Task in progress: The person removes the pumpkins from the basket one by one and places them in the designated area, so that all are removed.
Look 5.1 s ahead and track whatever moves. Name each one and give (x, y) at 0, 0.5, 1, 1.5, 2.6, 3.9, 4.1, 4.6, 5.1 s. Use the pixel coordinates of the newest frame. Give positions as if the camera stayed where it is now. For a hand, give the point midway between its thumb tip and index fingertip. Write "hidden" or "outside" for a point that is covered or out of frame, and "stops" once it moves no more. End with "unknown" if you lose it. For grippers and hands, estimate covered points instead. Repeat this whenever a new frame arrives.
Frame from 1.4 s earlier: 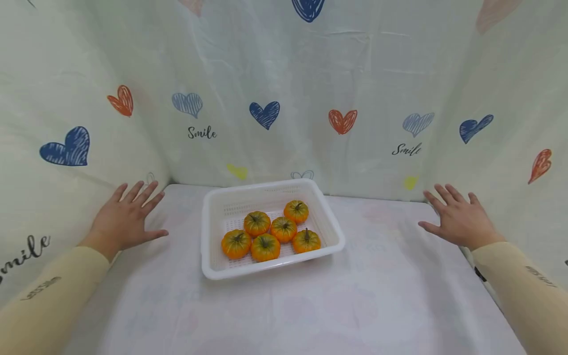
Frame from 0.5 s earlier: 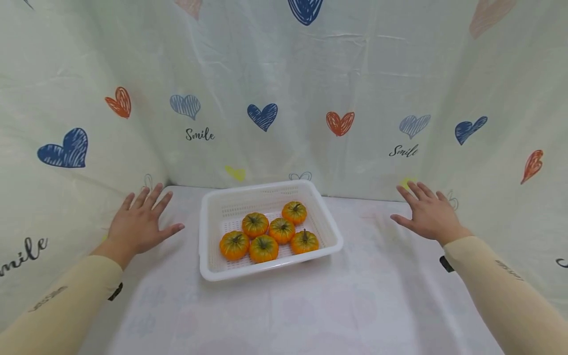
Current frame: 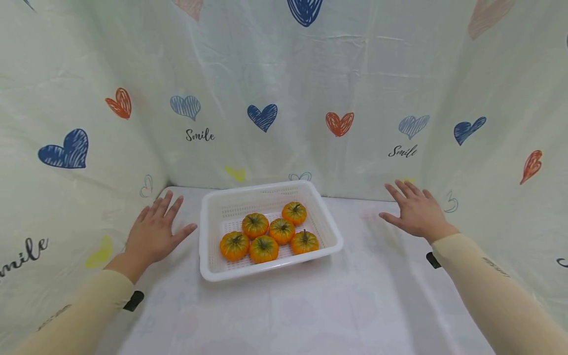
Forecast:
left hand: (181, 213) (195, 224) (199, 229) unknown

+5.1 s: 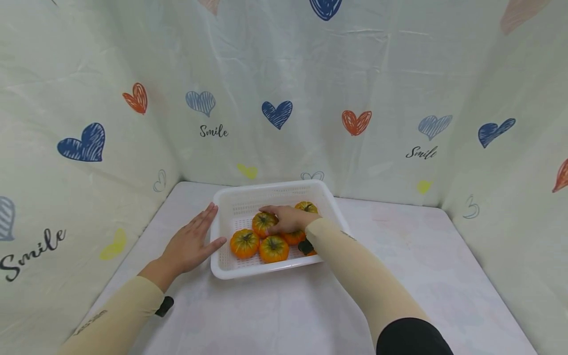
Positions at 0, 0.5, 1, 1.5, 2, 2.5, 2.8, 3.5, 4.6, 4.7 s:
small orange pumpkin: (264, 225) (264, 223) (265, 216) (273, 206) (285, 202) (315, 197) (337, 193) (368, 202) (361, 220) (361, 221)
right hand: (258, 224) (258, 225) (261, 216) (267, 205) (280, 200) (311, 196) (334, 193) (365, 200) (360, 220) (360, 220)

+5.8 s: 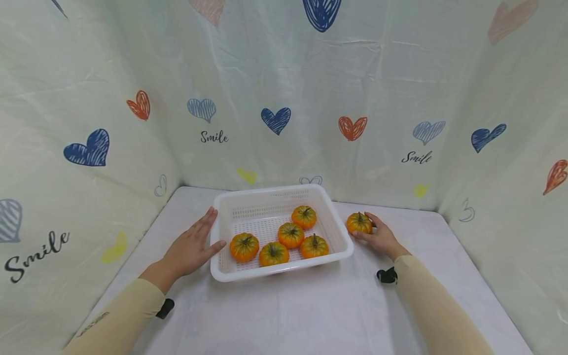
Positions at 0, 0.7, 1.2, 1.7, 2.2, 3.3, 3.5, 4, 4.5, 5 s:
small orange pumpkin: (290, 235) (290, 235) (290, 235) (290, 235) (290, 235) (290, 235) (289, 235) (282, 235) (272, 233) (271, 232)
right hand: (358, 224) (362, 226) (374, 219) (368, 184) (309, 181) (279, 217) (278, 218) (271, 218) (266, 220) (267, 231)

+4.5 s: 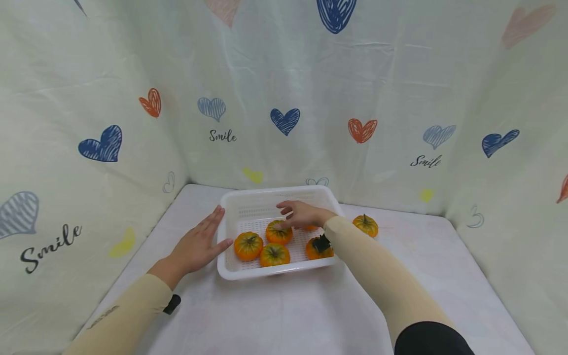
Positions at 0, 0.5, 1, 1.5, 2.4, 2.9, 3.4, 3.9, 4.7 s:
small orange pumpkin: (279, 233) (278, 232) (278, 232) (278, 228) (288, 208) (299, 200) (318, 196) (346, 194) (372, 202)
right hand: (273, 219) (273, 231) (273, 234) (272, 227) (283, 207) (293, 199) (312, 194) (341, 192) (368, 199)

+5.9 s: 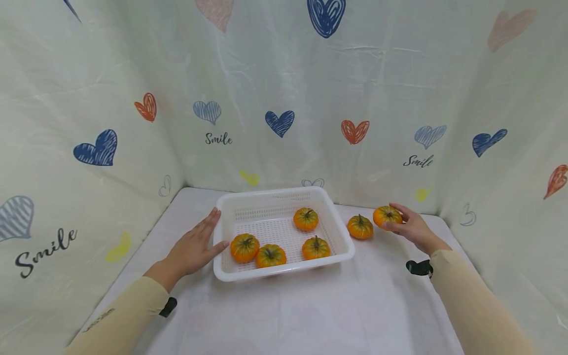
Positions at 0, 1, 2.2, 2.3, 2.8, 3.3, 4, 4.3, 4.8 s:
small orange pumpkin: (387, 217) (387, 229) stops
right hand: (386, 215) (386, 227) (384, 230) (384, 230) (388, 230) (387, 202) (314, 176) (295, 185) (298, 199)

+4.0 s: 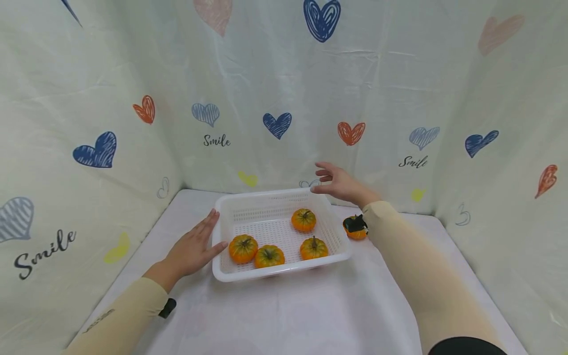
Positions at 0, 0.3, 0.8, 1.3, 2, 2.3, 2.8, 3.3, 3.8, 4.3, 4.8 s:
small orange pumpkin: (304, 220) (304, 220) (304, 220) (297, 221) (287, 225) (286, 226) (285, 226) (284, 225) (290, 214) (294, 203) (308, 198)
right hand: (312, 177) (293, 186) (295, 200) (290, 209) (283, 218) (283, 222) (281, 226) (280, 225) (285, 214) (290, 203) (304, 199)

